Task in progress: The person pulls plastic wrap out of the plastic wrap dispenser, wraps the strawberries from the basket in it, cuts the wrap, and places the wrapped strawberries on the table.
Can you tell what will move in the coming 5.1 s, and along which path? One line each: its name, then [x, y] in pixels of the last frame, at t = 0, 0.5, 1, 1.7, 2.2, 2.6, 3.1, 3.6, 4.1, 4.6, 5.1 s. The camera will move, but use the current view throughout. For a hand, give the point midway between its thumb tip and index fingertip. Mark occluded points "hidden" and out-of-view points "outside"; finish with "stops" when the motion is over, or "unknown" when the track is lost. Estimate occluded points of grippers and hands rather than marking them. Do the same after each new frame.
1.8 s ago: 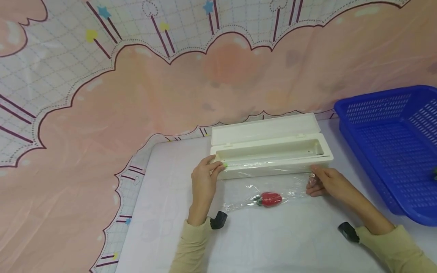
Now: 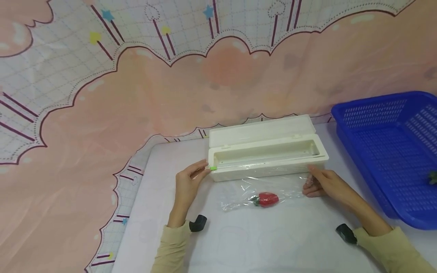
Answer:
red strawberry: [266, 199] [266, 199] [266, 199] [267, 203] [268, 204] [268, 204] [268, 204] [268, 204] [268, 204] [268, 204] [267, 209]
clear plastic wrap sheet: [266, 191] [266, 191] [268, 192] [271, 193] [269, 194] [270, 193] [270, 193] [271, 194] [272, 194] [273, 195] [273, 197]
left hand: [205, 167] [210, 182] [229, 198] [227, 206] [207, 170] [210, 168] [207, 168] [205, 171] [237, 204] [236, 211] [233, 215]

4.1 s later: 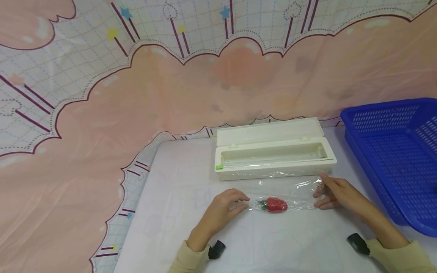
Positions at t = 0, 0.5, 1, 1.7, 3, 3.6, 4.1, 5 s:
clear plastic wrap sheet: [279, 195] [279, 196] [280, 199] [280, 197] [276, 199] [275, 198] [274, 199] [271, 200]
left hand: [243, 204] [242, 211] [239, 215] [238, 213] [261, 208] [265, 209] [262, 207] [264, 205]
right hand: [312, 184] [315, 185] [316, 181] [320, 179] [273, 208] [270, 209] [267, 206] [267, 203]

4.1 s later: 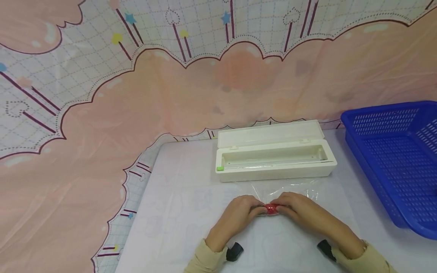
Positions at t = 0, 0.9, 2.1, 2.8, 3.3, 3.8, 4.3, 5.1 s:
red strawberry: [270, 209] [270, 207] [269, 204] [268, 202] stops
clear plastic wrap sheet: [274, 200] [272, 202] [270, 200] [269, 201] [268, 200] [266, 199] [267, 199] [264, 201]
left hand: [262, 209] [265, 206] [265, 205] [261, 200] [262, 195] [260, 193] [260, 192] [247, 186]
right hand: [267, 207] [268, 204] [268, 204] [267, 199] [268, 197] [263, 196] [263, 198] [263, 200]

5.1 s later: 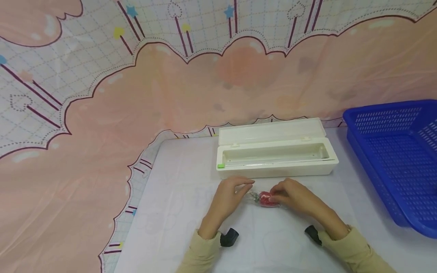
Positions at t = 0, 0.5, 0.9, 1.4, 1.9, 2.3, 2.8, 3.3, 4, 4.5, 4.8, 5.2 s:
red strawberry: [267, 199] [265, 191] [264, 178] [262, 176] [263, 180] [265, 183] [265, 181] [263, 183] [257, 189] [257, 188] stops
clear plastic wrap sheet: [265, 199] [262, 190] [260, 176] [259, 173] [263, 181] [265, 183] [265, 183] [264, 186] [260, 194] stops
left hand: [248, 184] [226, 174] [221, 170] [249, 175] [257, 177] [260, 178] [254, 175] [245, 172] [245, 172] [245, 172] stops
right hand: [265, 198] [264, 191] [264, 181] [261, 177] [260, 179] [260, 178] [260, 177] [259, 179] [253, 187] [253, 187] [254, 186] [255, 183]

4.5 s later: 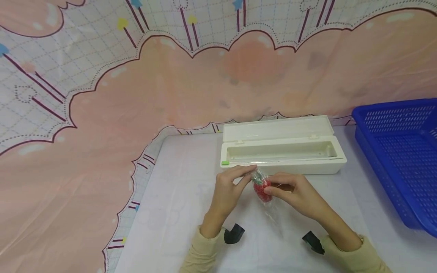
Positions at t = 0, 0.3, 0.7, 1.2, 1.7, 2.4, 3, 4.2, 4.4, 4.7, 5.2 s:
red strawberry: [263, 188] [263, 187] [264, 185] [265, 182] [268, 177] [264, 174] [265, 174] [264, 181] [265, 183] [266, 186] [266, 190]
clear plastic wrap sheet: [265, 193] [265, 193] [266, 191] [267, 188] [269, 185] [266, 180] [267, 178] [266, 181] [268, 183] [270, 185] [270, 188]
left hand: [251, 172] [252, 172] [254, 173] [255, 173] [259, 174] [259, 173] [258, 173] [257, 177] [260, 181] [260, 183] [263, 188]
right hand: [259, 187] [260, 186] [261, 183] [263, 178] [267, 174] [262, 177] [263, 180] [265, 182] stops

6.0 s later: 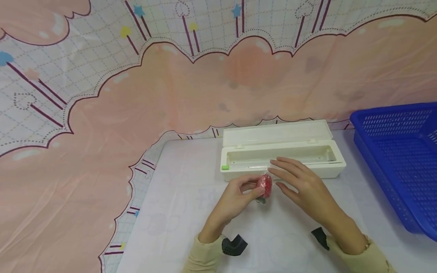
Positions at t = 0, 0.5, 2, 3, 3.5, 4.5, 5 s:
red strawberry: [264, 187] [268, 187] [269, 180] [272, 178] [271, 178] [272, 180] [268, 176]
clear plastic wrap sheet: [265, 186] [268, 185] [269, 179] [272, 177] [272, 177] [272, 180] [268, 176]

